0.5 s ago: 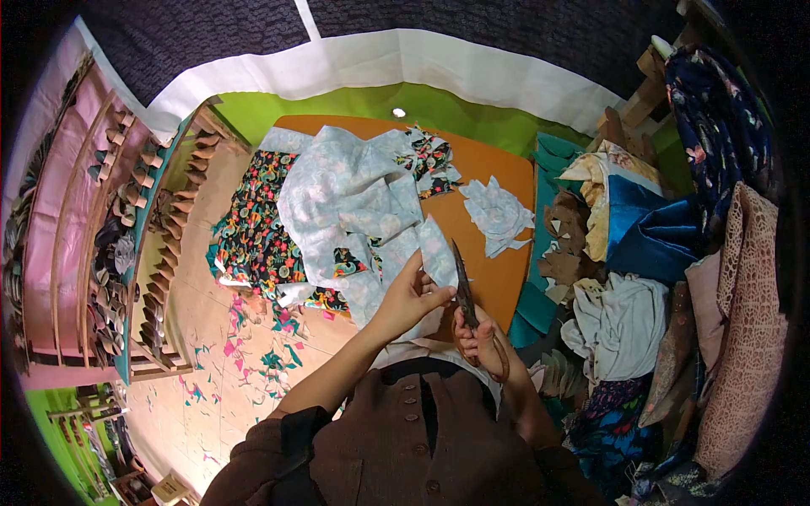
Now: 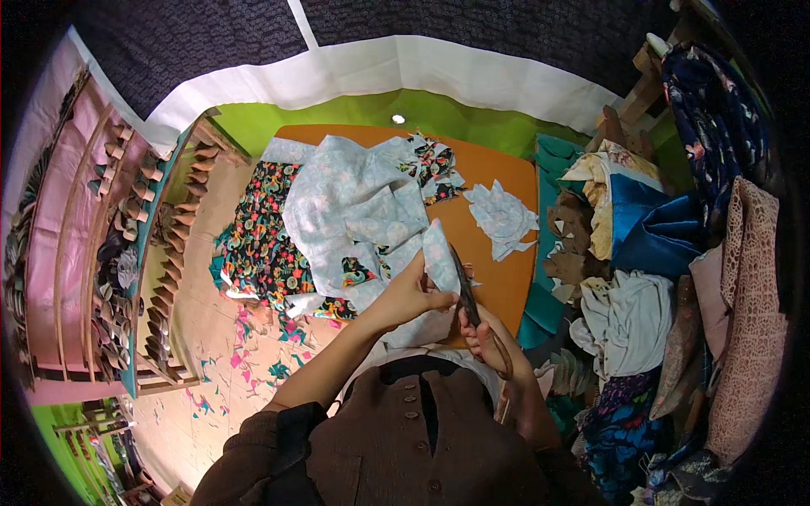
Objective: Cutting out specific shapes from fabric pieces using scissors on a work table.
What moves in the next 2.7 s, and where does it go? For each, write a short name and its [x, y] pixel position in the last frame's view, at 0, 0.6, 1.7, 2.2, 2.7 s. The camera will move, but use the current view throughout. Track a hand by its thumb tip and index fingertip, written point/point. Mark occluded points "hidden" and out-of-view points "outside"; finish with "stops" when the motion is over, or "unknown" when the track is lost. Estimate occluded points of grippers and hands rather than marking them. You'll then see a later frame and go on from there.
large dark metal scissors: [467, 300] [442, 288] [380, 281] [360, 290] [365, 275]
large floral fabric with pale blue reverse: [361, 230] [358, 217] [348, 212] [348, 219] [341, 214]
left hand: [454, 297]/[442, 242] [432, 264]/[420, 223] [372, 263]/[356, 211] [352, 273]/[348, 228] [352, 247]/[340, 201]
right hand: [486, 324]/[464, 322] [444, 314]/[435, 312] [387, 302]/[376, 311] [360, 308]/[355, 314] [356, 293]/[361, 293]

